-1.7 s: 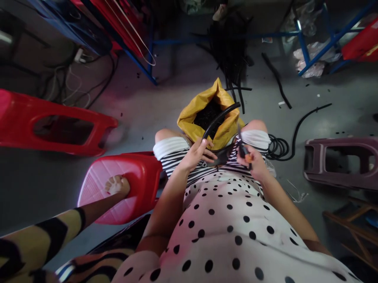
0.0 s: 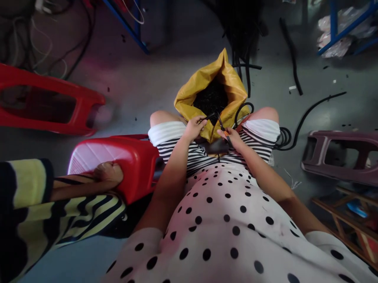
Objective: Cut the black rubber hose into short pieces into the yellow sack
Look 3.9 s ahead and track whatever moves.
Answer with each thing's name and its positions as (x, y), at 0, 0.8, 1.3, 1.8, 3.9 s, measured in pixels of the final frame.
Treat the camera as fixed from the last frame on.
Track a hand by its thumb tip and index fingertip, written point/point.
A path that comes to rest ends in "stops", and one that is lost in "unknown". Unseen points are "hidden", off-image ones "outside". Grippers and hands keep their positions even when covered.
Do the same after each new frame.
black rubber hose: (205, 119) (205, 123) (202, 119) (199, 118) (213, 132)
scissors with orange and black handles: (223, 130) (218, 131) (218, 128) (214, 128) (230, 124)
left hand: (208, 121)/(207, 120) (208, 124)/(209, 124) (202, 122)/(202, 121) (200, 121)/(200, 119) (214, 137)/(211, 134)
right hand: (215, 130)/(224, 136) (208, 132)/(218, 137) (208, 127)/(221, 132) (207, 130)/(216, 133) (219, 128)/(224, 129)

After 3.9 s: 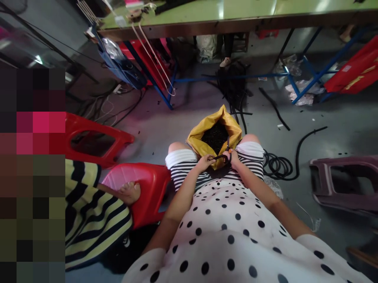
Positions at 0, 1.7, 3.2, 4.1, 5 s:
black rubber hose: (216, 158) (207, 145) (205, 145) stops
scissors with orange and black handles: (229, 150) (223, 150) (218, 150) stops
left hand: (217, 162)/(215, 160) (209, 144)/(209, 143) (207, 146)/(207, 146) (205, 146)/(205, 145) (204, 147)/(205, 145)
right hand: (220, 154)/(225, 154) (216, 149)/(222, 154) (210, 150)/(219, 154) stops

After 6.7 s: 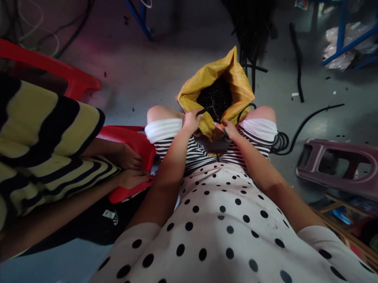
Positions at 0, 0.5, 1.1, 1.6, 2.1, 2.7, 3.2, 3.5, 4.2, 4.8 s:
black rubber hose: (201, 112) (205, 116) (205, 114) (205, 116) (204, 115) (203, 114) (207, 117) (207, 117) (206, 119) (213, 127)
scissors with orange and black handles: (220, 122) (222, 125) (223, 123) (219, 126) (220, 125) (221, 124) (218, 128) (218, 127) (217, 128) (228, 118)
left hand: (200, 115)/(202, 112) (201, 119)/(204, 116) (201, 118)/(203, 116) (204, 119)/(206, 116) (204, 120)/(206, 115) (202, 118)/(205, 114) (206, 121)/(208, 118) (206, 121)/(208, 119) (205, 121)/(208, 118) (211, 129)/(212, 127)
right hand: (211, 123)/(222, 127) (214, 125)/(224, 129) (216, 125)/(225, 128) (210, 125)/(220, 129) (210, 125)/(222, 130) (212, 125)/(223, 128) (211, 128)/(218, 132) (213, 130)/(218, 133) (212, 128)/(216, 130) (219, 122)/(224, 125)

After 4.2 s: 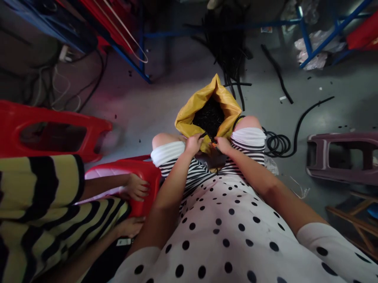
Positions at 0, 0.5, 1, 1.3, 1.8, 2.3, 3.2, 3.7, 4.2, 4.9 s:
black rubber hose: (203, 136) (210, 142) (199, 131) (200, 133) (201, 135) (202, 135) (205, 138) (199, 130) (204, 137) (204, 138)
scissors with orange and black handles: (214, 142) (221, 132) (218, 138) (215, 141) (214, 142) (214, 141) (218, 134) (219, 134) (216, 140) (215, 140)
left hand: (202, 138)/(204, 135) (208, 145)/(209, 143) (197, 133)/(199, 134) (200, 134)/(201, 134) (201, 137)/(204, 135) (202, 137)/(205, 135) (206, 141)/(208, 139) (200, 136)/(200, 133) (204, 140)/(205, 136) (204, 142)/(206, 138)
right hand: (209, 144)/(213, 145) (213, 137)/(219, 139) (210, 143)/(220, 143) (207, 144)/(216, 146) (203, 143)/(214, 147) (205, 143)/(217, 146) (207, 138)/(216, 140) (209, 136)/(219, 138) (208, 144)/(217, 145) (207, 144)/(219, 144)

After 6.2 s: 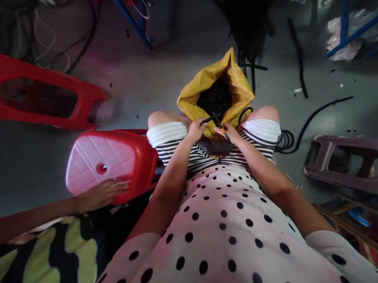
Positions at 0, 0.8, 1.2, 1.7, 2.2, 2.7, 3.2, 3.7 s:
left hand: (206, 124)/(209, 121) (206, 125)/(209, 122) (204, 125)/(207, 122) (204, 122)/(207, 120) (207, 124)/(209, 122) (208, 128)/(211, 124) (211, 129)/(214, 127) (207, 123)/(207, 119)

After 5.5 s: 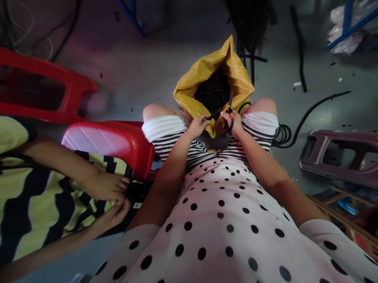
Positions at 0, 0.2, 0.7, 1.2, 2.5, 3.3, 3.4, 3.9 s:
black rubber hose: (213, 115) (205, 107) (204, 112) stops
scissors with orange and black handles: (230, 112) (220, 118) (218, 121) (218, 120) (218, 122) (218, 122) (218, 121) (216, 125)
left hand: (209, 121)/(209, 119) (202, 112)/(203, 110) (203, 115)/(205, 112) (203, 115)/(205, 112) (203, 117)/(206, 114) (203, 119)/(206, 115) (202, 117)/(205, 114) (204, 116)/(206, 115)
right hand: (217, 111)/(225, 116) (211, 119)/(222, 122) (208, 124)/(220, 125) (209, 121)/(220, 124) (209, 122)/(222, 127) (211, 124)/(220, 128) (211, 124)/(220, 127) (207, 126)/(216, 128)

